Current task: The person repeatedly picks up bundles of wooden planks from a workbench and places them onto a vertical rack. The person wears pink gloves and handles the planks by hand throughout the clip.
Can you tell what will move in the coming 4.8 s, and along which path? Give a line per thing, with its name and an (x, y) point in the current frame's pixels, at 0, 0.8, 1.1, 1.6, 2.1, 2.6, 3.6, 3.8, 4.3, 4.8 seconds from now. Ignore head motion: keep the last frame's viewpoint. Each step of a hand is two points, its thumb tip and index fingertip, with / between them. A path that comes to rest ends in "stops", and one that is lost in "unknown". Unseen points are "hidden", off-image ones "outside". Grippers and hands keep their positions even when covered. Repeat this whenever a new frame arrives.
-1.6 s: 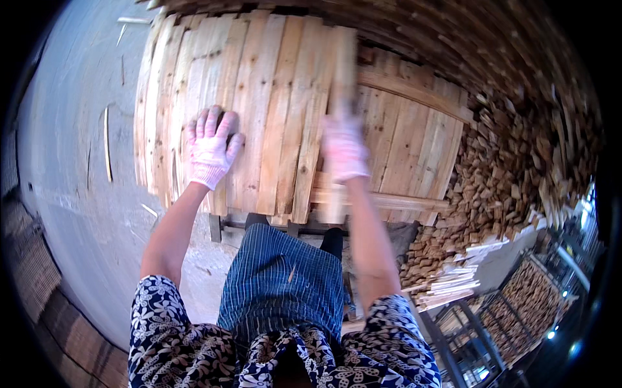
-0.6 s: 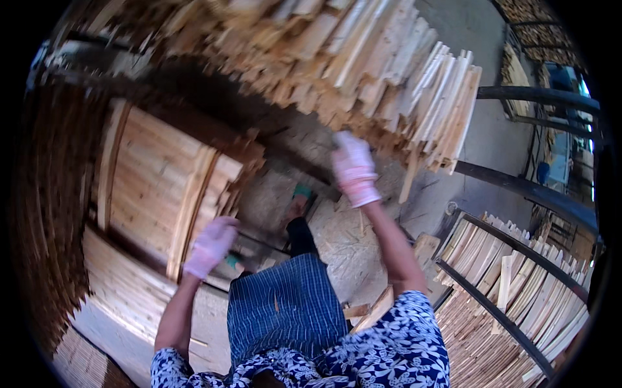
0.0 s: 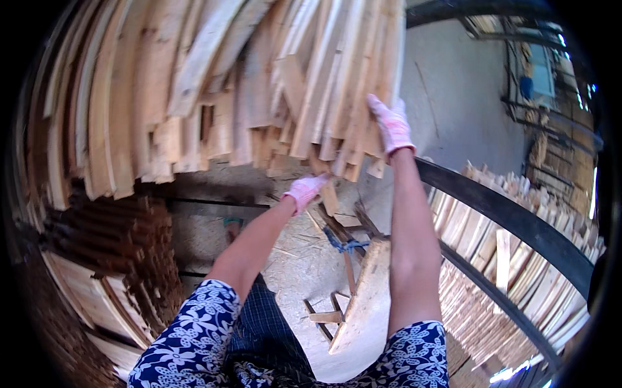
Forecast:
bundle of wooden planks: (358, 78) (361, 64) (363, 77) (351, 113) (310, 182) (259, 273) (118, 260) (116, 272) (111, 279) (113, 277)
left hand: (324, 179)/(319, 179) (344, 99)/(319, 70) (349, 95)/(307, 67) (296, 148)/(300, 149) (280, 230)/(271, 197) (253, 288)/(243, 251) (125, 272)/(131, 267) (134, 288)/(136, 287) (141, 306)/(132, 311) (148, 324)/(142, 328)
right hand: (366, 95)/(388, 97) (371, 99)/(390, 101) (378, 104)/(382, 103) (362, 163)/(342, 152) (323, 217)/(313, 201) (288, 276)/(276, 254) (113, 228)/(109, 207) (113, 248)/(96, 234) (136, 268)/(118, 262) (130, 290)/(113, 276)

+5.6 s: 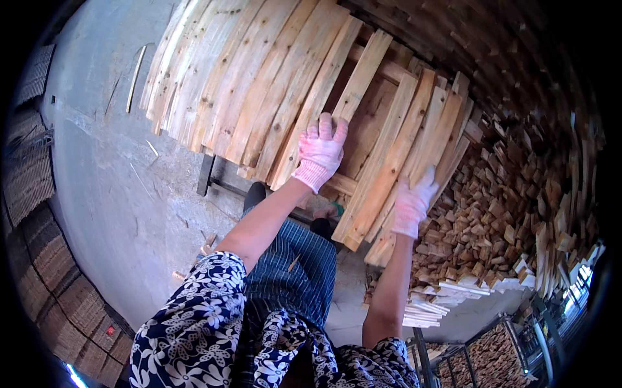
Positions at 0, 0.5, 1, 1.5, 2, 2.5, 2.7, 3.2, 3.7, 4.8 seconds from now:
bundle of wooden planks: (408, 163) (417, 158) (413, 163) (410, 164) (414, 160) (424, 162) (425, 155) (436, 161) (431, 178) (436, 161)
left hand: (336, 145)/(343, 123) (318, 138)/(327, 115) (405, 177)/(381, 130) (382, 154)/(368, 116) (387, 146)/(397, 122) (374, 156)/(381, 125) (308, 119)/(312, 90) (335, 138)/(335, 106) (426, 170)/(409, 144) (381, 154)/(389, 125)
right hand: (406, 179)/(433, 167) (342, 107)/(365, 95) (418, 154)/(451, 150) (431, 161)/(457, 150) (431, 166)/(458, 158) (404, 145)/(429, 132) (403, 126)/(428, 120) (412, 138)/(442, 130) (440, 169)/(462, 156) (424, 154)/(450, 144)

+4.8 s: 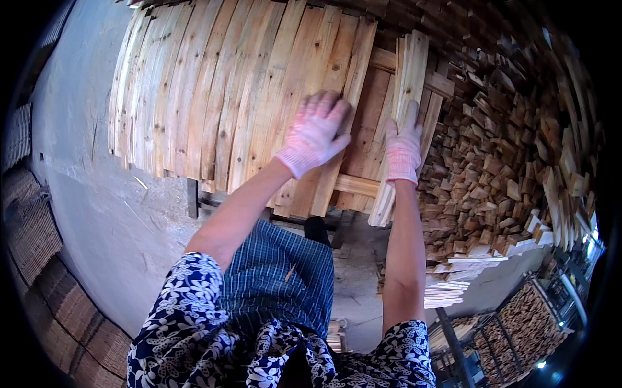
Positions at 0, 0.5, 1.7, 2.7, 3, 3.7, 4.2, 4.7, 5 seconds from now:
bundle of wooden planks: hidden hidden (435, 290) (436, 292) (405, 295) (440, 293) (388, 225) (380, 169) (371, 155)
tan wooden slat: hidden hidden hidden hidden hidden hidden hidden (352, 201) (340, 175)
left hand: (338, 135)/(336, 102) (348, 156)/(348, 129) (419, 298)/(425, 290) (421, 298)/(422, 279) (394, 318)/(392, 291) (392, 317)/(418, 281) (367, 262)/(363, 218) (367, 201)/(340, 171) (352, 184)/(326, 160)
right hand: (388, 123)/(414, 104) (389, 139)/(406, 121) (422, 294)/(419, 302) (427, 291)/(419, 293) (397, 304)/(397, 288) (422, 313)/(421, 296) (395, 247)/(404, 223) (380, 172)/(414, 160) (375, 164)/(408, 155)

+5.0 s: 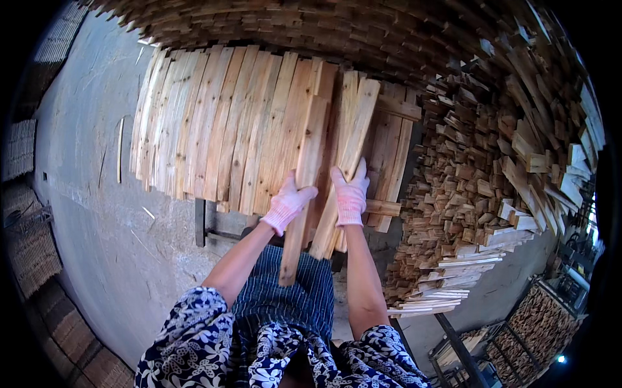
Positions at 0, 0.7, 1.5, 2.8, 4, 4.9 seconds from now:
bundle of wooden planks: (330, 165) (369, 164) (374, 155) (341, 150) stops
pale wooden slat: hidden hidden (247, 152) (266, 146) (266, 90) (198, 52)
tan wooden slat: (305, 184) (257, 156) (215, 152) (172, 146) (223, 220) (146, 218)
left hand: (315, 190)/(294, 173) (270, 170)/(249, 149) (247, 142)/(235, 113) (221, 148)/(203, 132) (262, 220)/(273, 214) (193, 215)/(204, 214)
right hand: (334, 171)/(365, 160) (366, 160)/(381, 160) (377, 149)/(392, 132) (257, 150)/(270, 127) (287, 110)/(269, 90) (218, 59)/(201, 48)

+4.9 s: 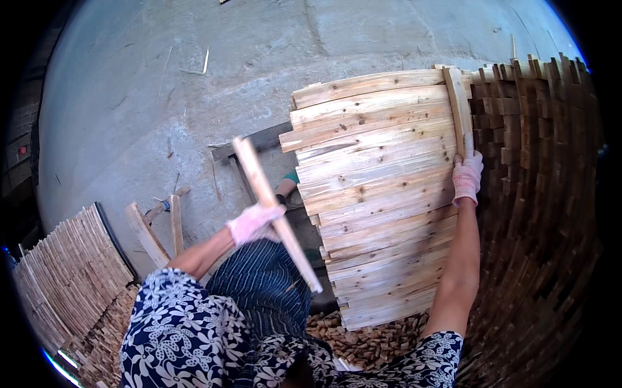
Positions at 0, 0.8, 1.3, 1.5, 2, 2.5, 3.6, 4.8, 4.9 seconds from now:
pale wooden slat: (461, 126) (480, 179) stops
tan wooden slat: (277, 215) (307, 241) (320, 254) (303, 254) (333, 155) (345, 187) (356, 203) stops
left hand: (288, 214)/(288, 211) (313, 234)/(317, 228) (329, 255)/(332, 244) (309, 265)/(315, 256) (330, 177)/(328, 150) (323, 142)/(343, 140) (328, 346)/(331, 333) (317, 357)/(325, 345) (312, 354)/(322, 343)
right hand: (455, 157)/(466, 133) (356, 273)/(371, 262) (357, 287)/(374, 275) (311, 301)/(328, 281) (340, 217)/(353, 193) (343, 208)/(350, 187) (272, 321)/(265, 323) (314, 353)/(308, 351) (309, 349)/(303, 349)

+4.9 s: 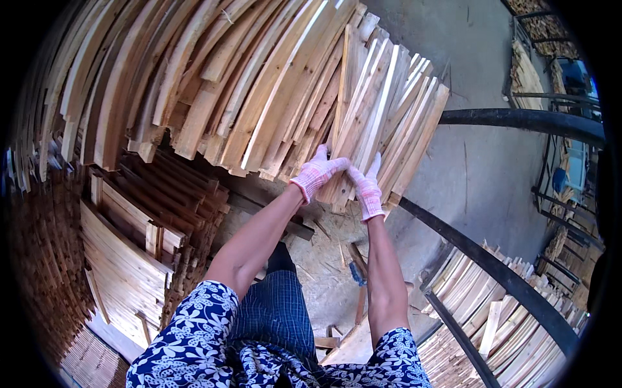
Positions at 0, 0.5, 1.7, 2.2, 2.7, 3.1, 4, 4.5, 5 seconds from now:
bundle of wooden planks: (364, 121) (303, 232) (124, 270) (116, 302) (124, 309) (121, 316) stops
wooden plank: hidden hidden (130, 203) (132, 213) (131, 257) (132, 257) (130, 180) (139, 190) (131, 193)
left hand: (348, 163)/(326, 146) (273, 281)/(274, 249) (146, 284)/(141, 286) (142, 317)/(140, 315) (149, 316)/(136, 315) (150, 306)/(135, 305) (150, 233)/(133, 226) (157, 239)/(136, 227) (169, 240)/(148, 224)
right hand: (348, 166)/(377, 154) (294, 295)/(319, 259) (140, 224)/(137, 192) (141, 226)/(126, 203) (142, 266)/(124, 251) (144, 273)/(133, 251) (168, 193)/(169, 178) (132, 185)/(125, 172) (128, 198)/(122, 178)

